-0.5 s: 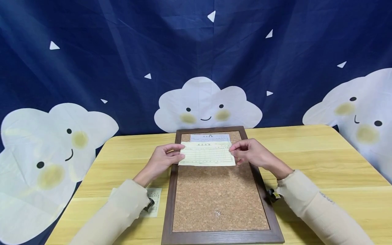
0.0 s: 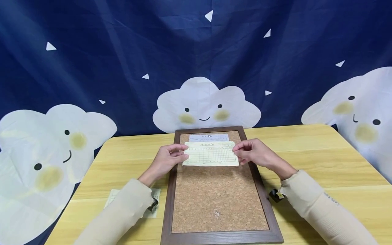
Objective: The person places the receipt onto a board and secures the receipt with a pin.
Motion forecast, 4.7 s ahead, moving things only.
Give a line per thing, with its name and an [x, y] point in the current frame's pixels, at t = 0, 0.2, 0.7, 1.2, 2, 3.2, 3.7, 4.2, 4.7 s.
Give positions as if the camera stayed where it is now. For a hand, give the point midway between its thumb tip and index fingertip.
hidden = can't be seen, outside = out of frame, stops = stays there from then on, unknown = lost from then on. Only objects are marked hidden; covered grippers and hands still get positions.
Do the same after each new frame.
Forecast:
pale yellow paper receipt: [210, 154] [211, 154] [212, 155] [212, 156] [212, 156] [212, 160] stops
left hand: [187, 153] [188, 153] [189, 154] [190, 155] [192, 155] [192, 158] [191, 159] stops
right hand: [234, 154] [235, 154] [235, 154] [234, 154] [232, 154] [231, 157] [232, 159] stops

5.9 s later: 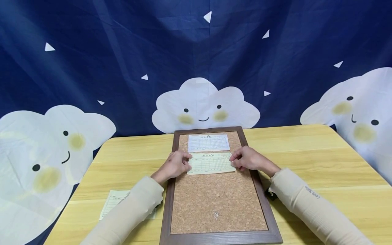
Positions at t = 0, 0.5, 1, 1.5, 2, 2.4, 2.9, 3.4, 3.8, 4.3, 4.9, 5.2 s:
right hand: [230, 164] [231, 165] [233, 165] [234, 164] [236, 161] [241, 159] [250, 159] [257, 160] [263, 160] [270, 162] [281, 164] [285, 170]

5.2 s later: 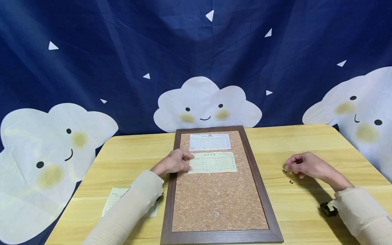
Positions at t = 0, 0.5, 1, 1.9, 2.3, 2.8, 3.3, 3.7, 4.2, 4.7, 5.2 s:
small metal push pin: [285, 171] [284, 171] [284, 170] [278, 163] [275, 160] [272, 158] [269, 156] [266, 155] [262, 153] [257, 153] [253, 151]
right hand: [287, 169] [287, 173] [285, 172] [281, 164] [277, 162] [273, 160] [270, 157] [266, 155] [262, 154] [258, 153] [254, 153]

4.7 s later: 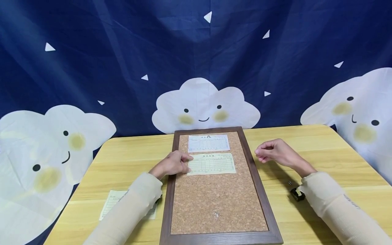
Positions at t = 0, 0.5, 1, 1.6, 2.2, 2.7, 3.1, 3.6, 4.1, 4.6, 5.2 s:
small metal push pin: [256, 154] [252, 152] [245, 150] [237, 148] [231, 147] [225, 145] [220, 145] [217, 144] [214, 144] [212, 146] [210, 150]
right hand: [257, 154] [253, 154] [246, 151] [238, 150] [232, 148] [226, 146] [222, 147] [218, 145] [215, 145] [212, 147] [211, 151]

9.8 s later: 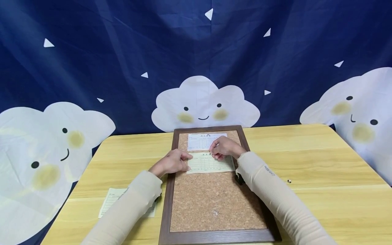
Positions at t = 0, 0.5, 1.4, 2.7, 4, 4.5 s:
left hand: [190, 164] [189, 164] [190, 164] [187, 164] [173, 167] [167, 175]
right hand: [210, 154] [210, 154] [212, 154] [214, 155] [230, 166] [235, 171]

